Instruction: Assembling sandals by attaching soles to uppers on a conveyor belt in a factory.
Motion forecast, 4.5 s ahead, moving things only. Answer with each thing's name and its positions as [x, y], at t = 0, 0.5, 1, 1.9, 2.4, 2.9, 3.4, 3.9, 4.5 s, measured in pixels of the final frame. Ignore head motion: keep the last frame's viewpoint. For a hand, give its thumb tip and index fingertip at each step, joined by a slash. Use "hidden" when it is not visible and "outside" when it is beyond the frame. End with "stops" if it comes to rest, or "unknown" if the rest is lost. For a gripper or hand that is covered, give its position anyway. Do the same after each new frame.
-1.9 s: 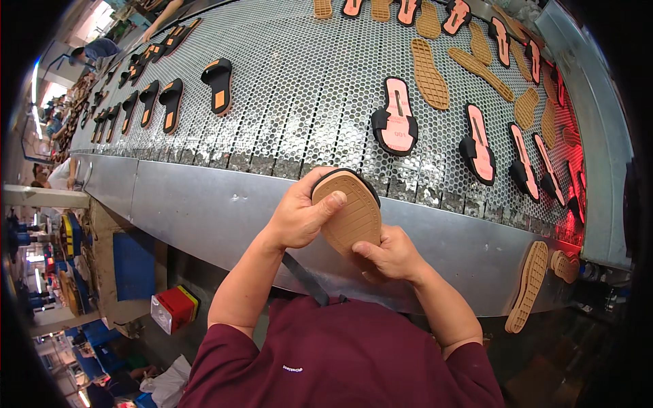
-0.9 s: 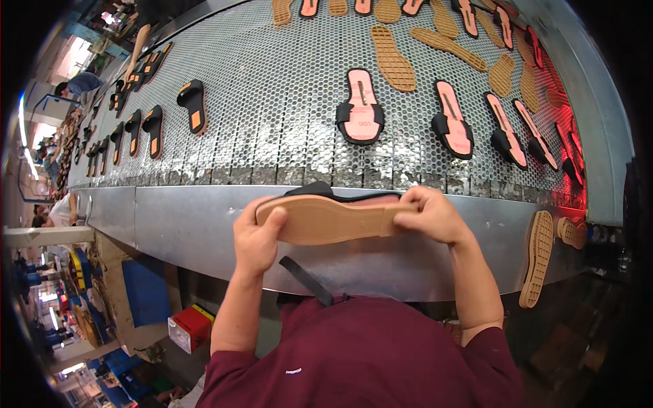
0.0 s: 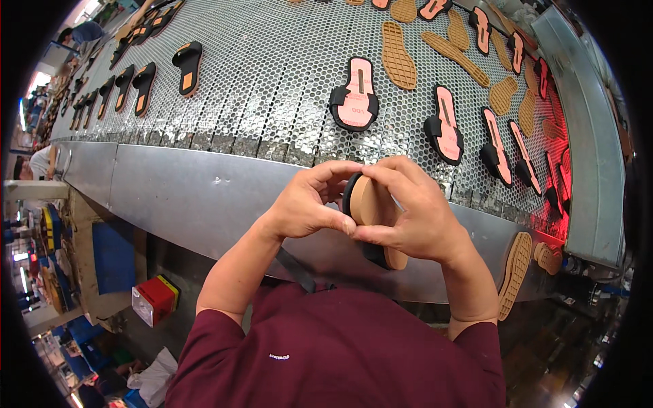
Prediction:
black slide sandal with tan sole: [373, 216] [383, 215] [283, 102] [244, 95] stops
black and pink sandal upper: [356, 95] [356, 95] [356, 95] [334, 96] [349, 167] [374, 184] [394, 198] [401, 204] [413, 213]
tan rubber sole: [398, 56] [398, 56] [398, 56] [518, 113] [444, 227] [399, 211] [395, 211] [399, 216] [398, 226]
left hand: [354, 231]/[363, 165] [371, 226]/[371, 170] [257, 156]/[255, 129] [291, 106]/[289, 109] [307, 118]/[317, 117] [381, 181]/[375, 154] [402, 198]/[396, 171] [401, 203]/[394, 179] [395, 202]/[387, 195]
right hand: [361, 230]/[364, 168] [369, 227]/[375, 172] [410, 105]/[425, 73] [576, 89]/[566, 83] [461, 239]/[464, 235] [404, 233]/[395, 224] [400, 239]/[391, 233] [403, 241]/[394, 234] [419, 256]/[417, 244]

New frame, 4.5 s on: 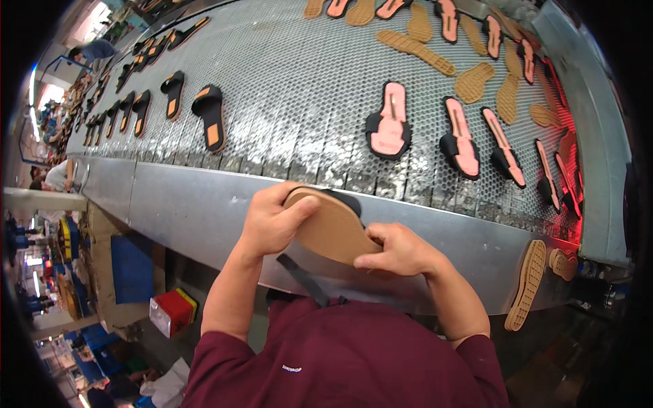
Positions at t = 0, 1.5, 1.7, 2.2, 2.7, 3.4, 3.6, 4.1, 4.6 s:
black and pink sandal upper: [337, 211] [389, 248] [392, 249] [410, 257] [328, 169] [277, 93] stops
tan rubber sole: [333, 227] [408, 254] [413, 255] [418, 262] [347, 203] hidden hidden hidden hidden
black and pink sandal upper: [391, 121] [391, 121] [391, 121] [391, 121] [391, 121] [393, 119] [377, 115] [427, 214] [435, 262]
tan rubber sole: [416, 51] [416, 51] [416, 51] [416, 51] [416, 51] [415, 54] [434, 33] [503, 214] [453, 256]
left hand: [314, 200]/[312, 195] [397, 261]/[398, 195] [403, 253]/[403, 198] [396, 240]/[400, 219] [322, 217]/[321, 187] [378, 147]/[379, 149] [346, 140]/[348, 138] [394, 169]/[392, 164] [423, 225]/[427, 209]
right hand: [359, 259]/[364, 248] [393, 254]/[400, 202] [393, 253]/[404, 201] [413, 244]/[408, 239] [450, 134]/[458, 109] [420, 70]/[429, 62] [450, 51]/[446, 45] [495, 228]/[478, 223] [446, 268]/[432, 259]

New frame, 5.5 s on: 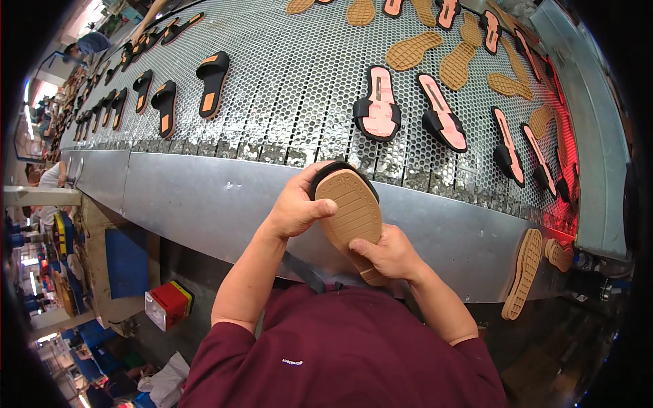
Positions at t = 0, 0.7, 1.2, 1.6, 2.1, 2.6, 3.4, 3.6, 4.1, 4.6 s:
black and pink sandal upper: [340, 202] [359, 213] [374, 211] [398, 206] [437, 213] [425, 235] [445, 249] [451, 253] [461, 256] [460, 250]
tan rubber sole: [352, 221] [363, 223] [372, 224] [392, 228] [454, 221] [437, 240] [442, 251] [447, 256] [456, 258] [450, 251]
left hand: [335, 203]/[341, 165] [358, 201]/[362, 181] [370, 199]/[370, 190] [344, 214]/[342, 203] [399, 265]/[397, 245] [415, 235]/[421, 182] [423, 228]/[421, 201] [425, 235]/[424, 212] [438, 243]/[437, 219] [430, 226]/[431, 207]
right hand: [353, 243]/[347, 231] [364, 244]/[359, 239] [376, 247]/[372, 241] [436, 239]/[440, 232] [447, 214]/[446, 159] [429, 238]/[433, 185] [445, 230]/[431, 201] [447, 232]/[434, 222] [451, 235]/[447, 233] [462, 229]/[446, 223]

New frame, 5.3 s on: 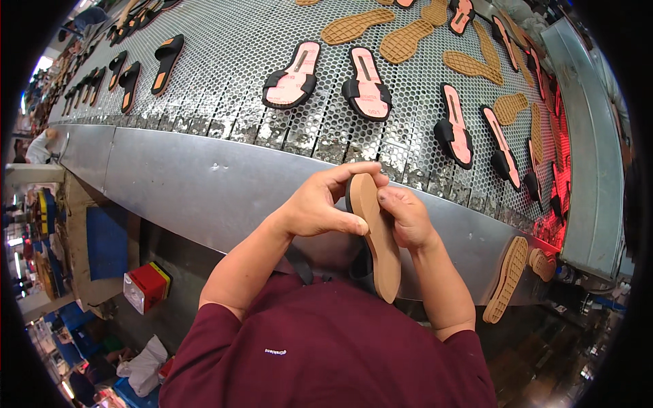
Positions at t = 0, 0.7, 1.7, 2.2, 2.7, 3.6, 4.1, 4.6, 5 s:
black and pink sandal upper: [358, 230] [366, 242] [380, 228] [377, 245] [400, 263] [417, 256] [435, 249] [436, 263] [446, 266]
tan rubber sole: [375, 235] [376, 241] [377, 234] [372, 249] [393, 269] [409, 276] [440, 253] [454, 266] [463, 265]
left hand: [360, 242]/[374, 162] [366, 235]/[373, 179] [371, 233]/[362, 210] [370, 241]/[352, 200] [385, 256]/[378, 211] [405, 260]/[392, 217] [409, 229]/[407, 213] [434, 269]/[442, 222] [444, 269]/[449, 222]
right hand: [382, 192]/[360, 197] [356, 248]/[356, 207] [384, 257]/[392, 213] [384, 265]/[384, 251] [405, 267]/[389, 249] [423, 241]/[414, 243] [427, 251]/[433, 233] [451, 261]/[443, 230] [448, 275]/[454, 222]

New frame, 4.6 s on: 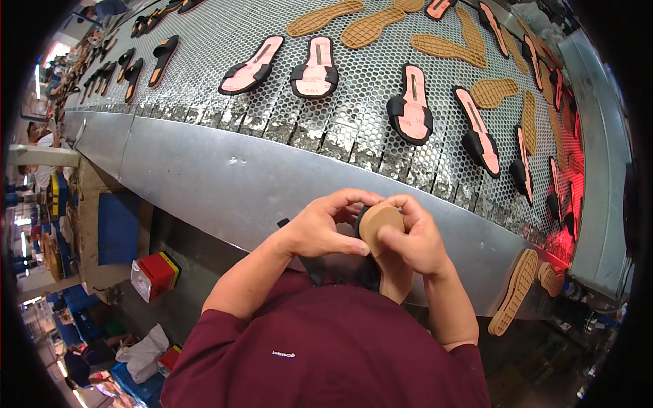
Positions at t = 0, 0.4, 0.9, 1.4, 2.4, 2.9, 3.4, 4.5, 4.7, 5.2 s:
black and pink sandal upper: [364, 243] [371, 246] [373, 250] [372, 237] [390, 251] [401, 239] [398, 219] [192, 53] stops
tan rubber sole: [389, 250] [399, 250] [409, 255] [418, 253] [428, 261] [442, 250] [440, 252] hidden hidden hidden
left hand: [362, 250]/[376, 198] [374, 251]/[382, 197] [379, 253]/[389, 205] [381, 249]/[384, 189] [411, 264]/[419, 209] [435, 243]/[438, 211] [427, 255]/[440, 224] [227, 169]/[209, 165] [249, 168]/[227, 161] [252, 185]/[229, 181]
right hand: [378, 242]/[380, 209] [378, 259]/[387, 197] [392, 261]/[400, 202] [403, 262]/[421, 198] [410, 268]/[430, 220] [427, 260]/[459, 203] [446, 258]/[446, 218] outside unknown

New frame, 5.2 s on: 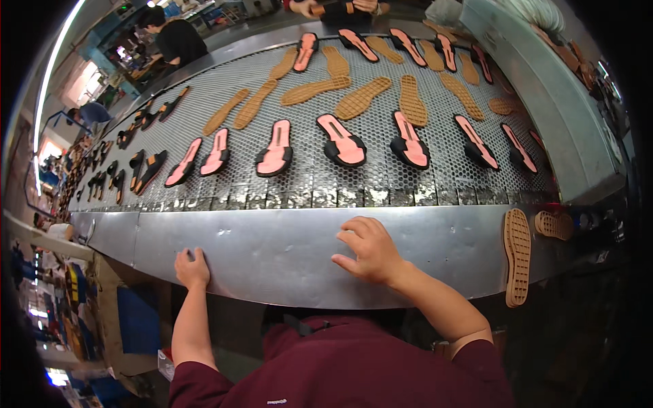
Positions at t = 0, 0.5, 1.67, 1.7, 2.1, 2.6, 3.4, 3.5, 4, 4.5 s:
black and pink sandal upper: [184, 162] [184, 162] [154, 173] [150, 172] [171, 178] [223, 186] [249, 202] [250, 203] [250, 197] [259, 202]
tan rubber sole: [227, 111] [227, 111] [229, 118] [229, 118] [213, 80] [266, 222] stops
left hand: [198, 249]/[186, 251] [201, 267]/[188, 263] [142, 194]/[147, 192] [137, 192]/[142, 189] [183, 190]/[188, 190] [230, 193]/[243, 190] [247, 195]/[256, 199] [249, 198]/[257, 202] [252, 226]/[228, 202] [298, 238]/[292, 203]
right hand: [338, 259]/[341, 237] [357, 271]/[359, 249] [240, 119]/[234, 108] [239, 120]/[235, 110] [220, 88]/[224, 90] [269, 233]/[273, 234] [272, 233]/[276, 237] [273, 234]/[277, 238] [302, 230]/[304, 225] [318, 213]/[311, 221]

